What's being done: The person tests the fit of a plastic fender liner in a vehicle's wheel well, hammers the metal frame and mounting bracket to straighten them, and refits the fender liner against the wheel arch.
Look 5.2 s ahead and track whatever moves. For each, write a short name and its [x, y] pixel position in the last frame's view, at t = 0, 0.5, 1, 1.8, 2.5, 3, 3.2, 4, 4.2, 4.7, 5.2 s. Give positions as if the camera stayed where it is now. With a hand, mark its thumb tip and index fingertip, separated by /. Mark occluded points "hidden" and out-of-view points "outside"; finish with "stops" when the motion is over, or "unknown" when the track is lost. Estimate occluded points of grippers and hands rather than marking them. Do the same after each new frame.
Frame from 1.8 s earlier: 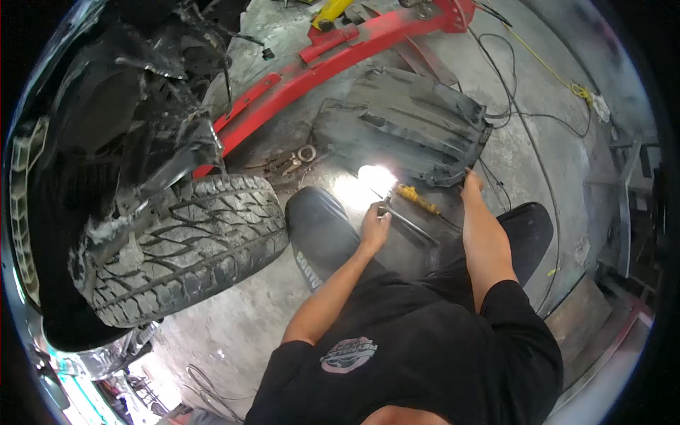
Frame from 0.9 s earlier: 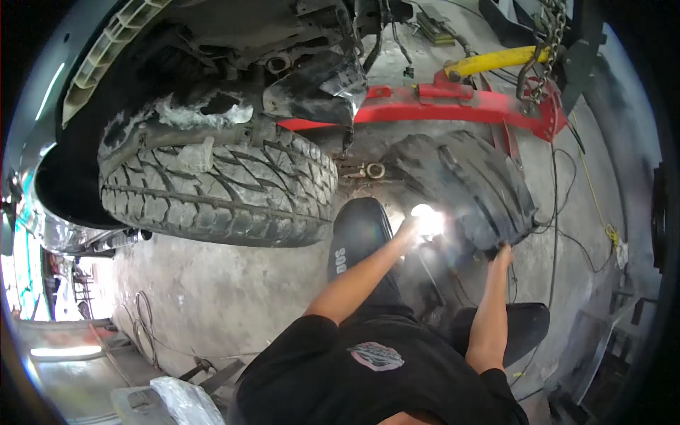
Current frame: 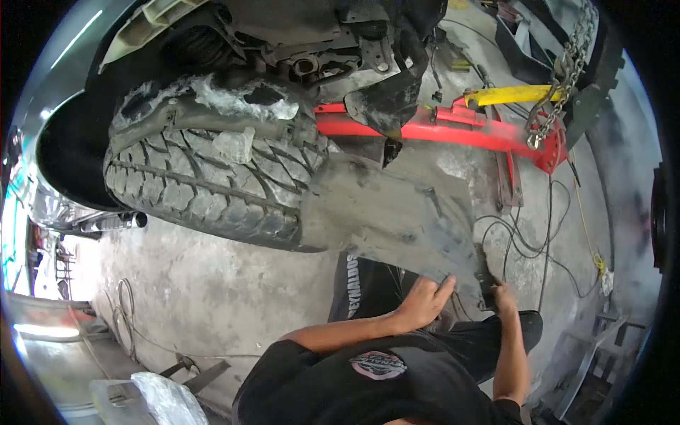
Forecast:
dusty black plastic fender liner: [395, 218] [350, 198] [355, 201] [286, 105] [325, 45] [293, 43] [239, 48] [261, 28] [265, 25] [210, 35] [197, 45]
left hand: [454, 283]/[450, 283] [416, 276]/[414, 273] [397, 296]/[387, 302] [355, 235]/[345, 209] [324, 165]/[292, 127] [295, 150]/[272, 117] [293, 146]/[262, 110] [372, 127]/[334, 89] [373, 129]/[333, 91] [233, 118]/[202, 60] [168, 54]/[152, 33]
right hand: [491, 288]/[487, 275] [444, 276]/[439, 260] [427, 299]/[420, 290] [378, 232]/[380, 220] [379, 209]/[381, 202] [408, 203]/[406, 194] [372, 180]/[374, 151] [258, 76]/[257, 55] [264, 77]/[263, 66] [267, 65]/[261, 51] [277, 87]/[270, 58]

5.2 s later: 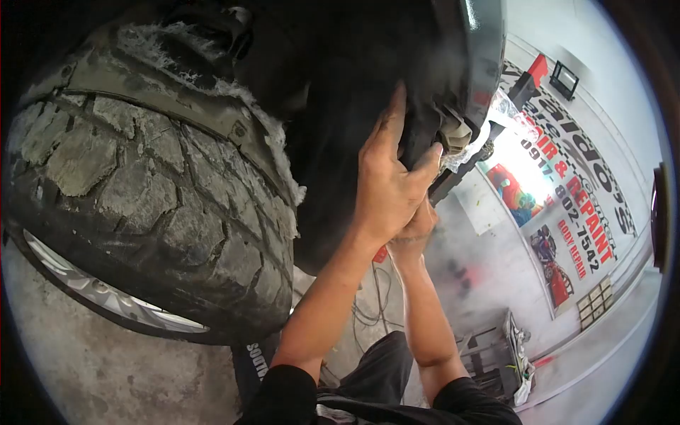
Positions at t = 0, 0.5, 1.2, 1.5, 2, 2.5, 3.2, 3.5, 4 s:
dusty black plastic fender liner: [356, 112] [360, 117] [401, 218] [424, 158] [416, 200] [393, 187] [362, 184] [365, 180] [391, 194]
left hand: [432, 150]/[401, 91] [445, 154]/[414, 95] [449, 166]/[431, 103] [454, 169]/[422, 90] [444, 162]/[429, 104] [432, 155]/[424, 123] [444, 172]/[427, 124] [443, 171]/[428, 125] [435, 165]/[420, 116]
right hand: [389, 195]/[403, 179] [381, 204]/[387, 195] [408, 206]/[396, 189] [410, 216]/[402, 199] [423, 216]/[415, 201] [332, 286]/[331, 270] [332, 284]/[333, 266] [337, 282]/[339, 266] [344, 278]/[343, 268]

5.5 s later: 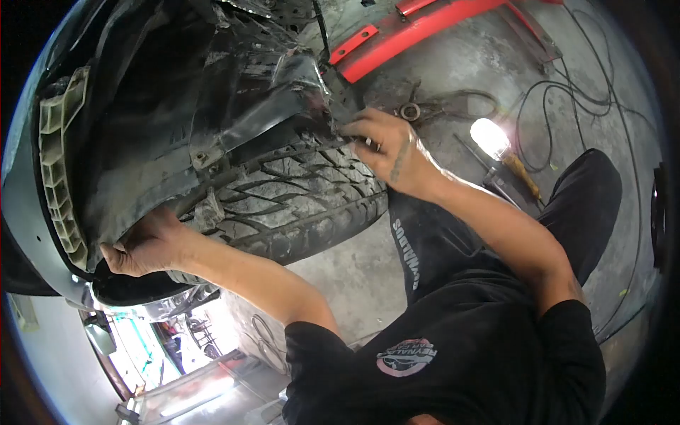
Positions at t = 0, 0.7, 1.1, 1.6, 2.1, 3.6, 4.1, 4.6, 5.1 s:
dusty black plastic fender liner: [165, 143] [164, 146] [169, 134] [166, 137] [163, 149] [121, 194] [117, 198] [162, 214] [172, 219]
left hand: [102, 244]/[86, 208] [104, 244]/[80, 207] [103, 241]/[78, 210] [103, 243]/[79, 213] [101, 247]/[87, 213] [99, 245]/[87, 226] [95, 252]/[80, 233] [89, 266]/[77, 231] [94, 270]/[77, 236]
right hand: [358, 145]/[350, 128] [364, 177]/[343, 144] [377, 169]/[360, 140] [358, 146]/[358, 130] [363, 142]/[356, 127] [244, 152]/[211, 138] [239, 146]/[211, 140] [237, 154]/[211, 145] [234, 160]/[212, 153]

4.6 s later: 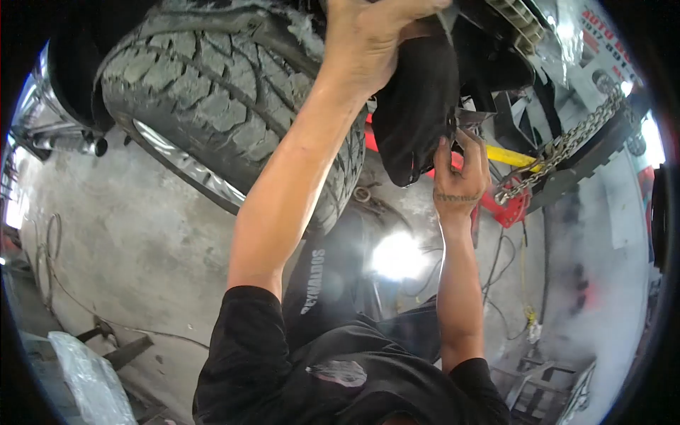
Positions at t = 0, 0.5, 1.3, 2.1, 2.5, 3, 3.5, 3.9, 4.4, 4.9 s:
dusty black plastic fender liner: [420, 85] [407, 96] [485, 59] [462, 68] [447, 75] [407, 89] [415, 136] [399, 141] [435, 191] [427, 210]
left hand: outside outside outside outside outside [403, 4]/outside [423, 92]/[372, 21] [398, 94]/[324, 37] [373, 183]/[353, 131] [270, 113]/[259, 82]
right hand: [444, 141]/[457, 127] [444, 142]/[456, 131] [464, 174]/[468, 160] [426, 190]/[434, 173] [428, 197]/[431, 182] [429, 167]/[418, 151] [439, 169]/[427, 152] [404, 242]/[420, 200] [439, 261]/[442, 233] [452, 285]/[455, 265]

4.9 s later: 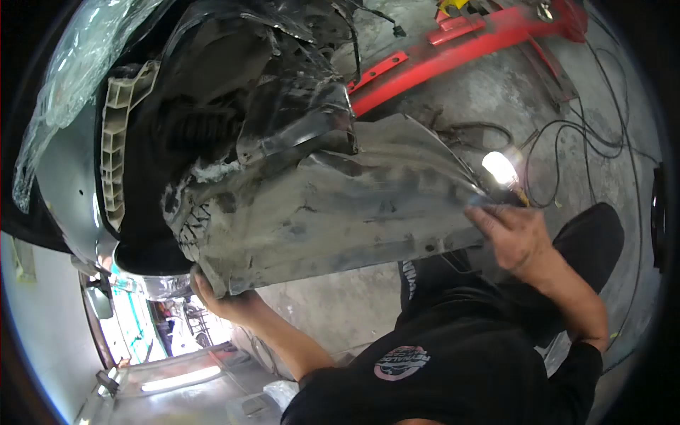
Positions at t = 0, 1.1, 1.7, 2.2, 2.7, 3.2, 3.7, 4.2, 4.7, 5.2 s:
dusty black plastic fender liner: [335, 212] [605, 165] [607, 149] [606, 155] stops
left hand: [194, 280]/[194, 259] [246, 127]/[225, 131] [221, 126]/[256, 107] [245, 138]/[265, 112] [261, 142]/[282, 100] [262, 137]/[289, 93] [241, 146]/[273, 94] [297, 107]/[311, 98] [293, 104]/[306, 112] [291, 99]/[308, 120]
right hand: [500, 228]/[478, 205] [647, 214]/[647, 195] [619, 193]/[622, 179] [219, 155]/[207, 125] [231, 152]/[233, 146] [228, 132]/[231, 139] [252, 157]/[226, 122] [356, 150]/[336, 112] [528, 204]/[528, 192] [470, 239]/[475, 216]

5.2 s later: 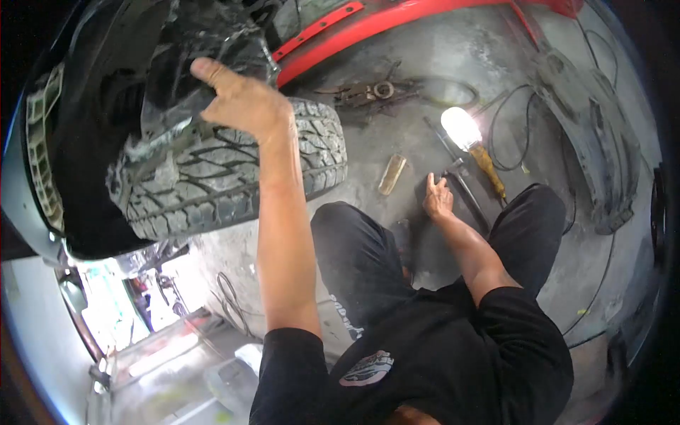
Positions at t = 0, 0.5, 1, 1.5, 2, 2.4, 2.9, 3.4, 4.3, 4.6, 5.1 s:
flat steel block: [402, 236] [405, 202] [364, 230] [103, 389] [138, 352] [113, 345] [113, 337] [374, 280] [417, 227] [423, 202] hidden
left hand: [192, 63]/[227, 79] [207, 55]/[235, 74] [197, 61]/[221, 67] [207, 60]/[242, 54] [208, 60]/[239, 56] [205, 59]/[228, 54] [202, 61]/[229, 53] [174, 103]/[196, 72] [211, 73]/[218, 59] [213, 70]/[224, 59] [267, 80]/[257, 90]
right hand: [427, 197]/[433, 173] [402, 168]/[397, 164] [411, 167]/[415, 157] [233, 277]/[205, 281] [241, 303]/[219, 306] [250, 274]/[219, 270] [249, 281]/[212, 267] [402, 244]/[404, 222] [396, 222]/[395, 205] [401, 205]/[401, 196] [418, 196]/[414, 192]

